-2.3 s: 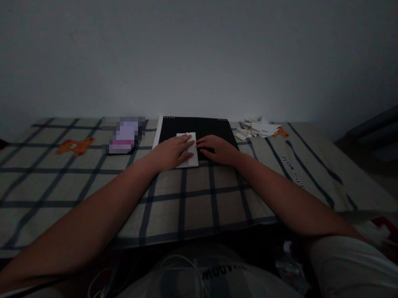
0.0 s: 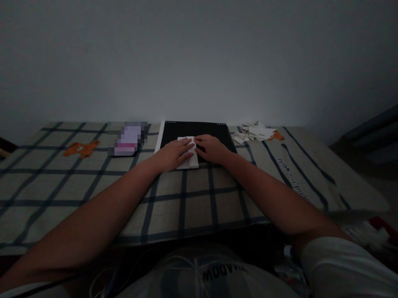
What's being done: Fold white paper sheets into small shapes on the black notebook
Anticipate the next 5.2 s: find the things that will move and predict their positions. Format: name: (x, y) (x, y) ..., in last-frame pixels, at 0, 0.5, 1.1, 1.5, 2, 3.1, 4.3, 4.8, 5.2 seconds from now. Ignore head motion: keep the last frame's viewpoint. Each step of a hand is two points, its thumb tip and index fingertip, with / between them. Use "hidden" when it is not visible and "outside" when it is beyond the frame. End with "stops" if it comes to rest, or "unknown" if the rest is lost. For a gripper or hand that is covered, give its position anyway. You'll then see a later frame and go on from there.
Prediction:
left hand: (193, 154)/(194, 144) (189, 145)/(191, 141) (188, 149)/(191, 143) (188, 149)/(191, 143) (188, 149)/(191, 144) (188, 148)/(191, 144) (188, 143)/(190, 139) (188, 145)/(189, 141) (188, 148)/(189, 141)

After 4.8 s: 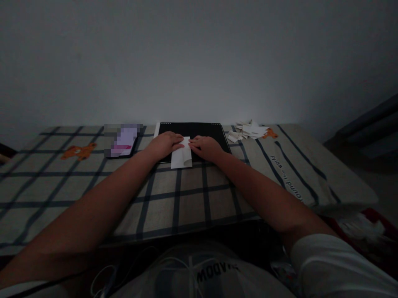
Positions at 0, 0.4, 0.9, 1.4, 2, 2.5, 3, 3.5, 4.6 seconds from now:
left hand: (183, 146)/(185, 141) (184, 148)/(184, 142) (184, 147)/(185, 142) (185, 151)/(189, 146) (187, 152)/(191, 147) (188, 152)/(192, 146) (187, 150)/(189, 144) stops

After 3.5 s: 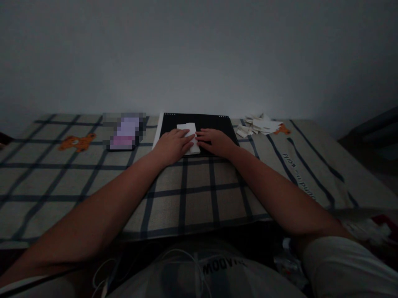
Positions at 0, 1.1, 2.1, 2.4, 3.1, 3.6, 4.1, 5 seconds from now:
left hand: (192, 144)/(194, 136) (192, 145)/(194, 136) (191, 144)/(193, 136) (191, 144)/(193, 136) (188, 138)/(190, 138) (188, 145)/(190, 138) (189, 153)/(190, 140) (194, 150)/(192, 147)
right hand: (199, 144)/(192, 140) (200, 145)/(193, 142) (198, 148)/(193, 145) (197, 151)/(193, 145) (197, 152)/(193, 145) (198, 152)/(193, 146) (199, 151)/(193, 145) (198, 144)/(194, 142)

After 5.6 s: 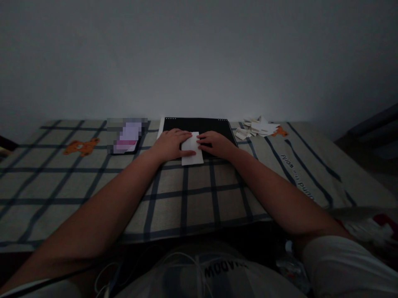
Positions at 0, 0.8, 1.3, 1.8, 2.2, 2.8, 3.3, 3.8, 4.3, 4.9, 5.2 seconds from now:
white paper sheet: (192, 148) (192, 148) (193, 149) (193, 148) (195, 135) (195, 142) (190, 144) stops
left hand: (194, 153)/(193, 136) (193, 145)/(193, 136) (196, 164)/(195, 134) (197, 166)/(200, 149) (191, 143)/(193, 144) (178, 133)/(177, 127) (191, 153)/(193, 144) (190, 149)/(192, 146) (184, 137)/(186, 132) stops
right hand: (199, 147)/(195, 145) (200, 148)/(195, 144) (200, 148)/(195, 144) (206, 144)/(195, 141) (210, 140)/(200, 135) (207, 137)/(203, 134) (203, 147)/(202, 148) (200, 149)/(195, 147) (201, 149)/(197, 146) (200, 149)/(195, 143) (199, 148)/(193, 144)

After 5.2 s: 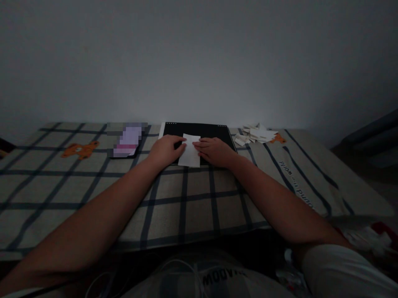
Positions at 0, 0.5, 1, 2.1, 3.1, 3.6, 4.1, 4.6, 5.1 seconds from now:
left hand: (186, 145)/(186, 140) (186, 142)/(189, 138) (183, 145)/(185, 138) (194, 147)/(198, 140) (194, 154)/(196, 143) (194, 153)/(194, 141) stops
right hand: (199, 153)/(193, 149) (197, 152)/(192, 150) (197, 152)/(191, 150) (196, 155)/(190, 152) (198, 156)/(191, 151) (200, 155)/(194, 153) (200, 154)/(197, 156) (201, 153)/(200, 157) (199, 155)/(197, 159)

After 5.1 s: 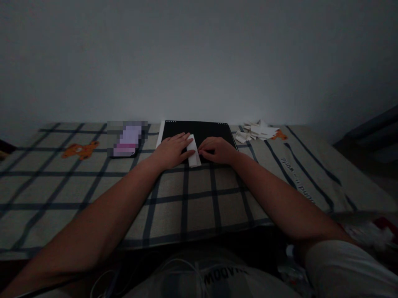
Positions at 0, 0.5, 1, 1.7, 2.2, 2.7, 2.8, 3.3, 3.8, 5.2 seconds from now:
right hand: (200, 153)/(198, 157) (201, 151)/(200, 156) (201, 151)/(197, 153) (202, 152)/(197, 153) (203, 150)/(197, 151) (202, 149)/(196, 150) (202, 149)/(195, 149) stops

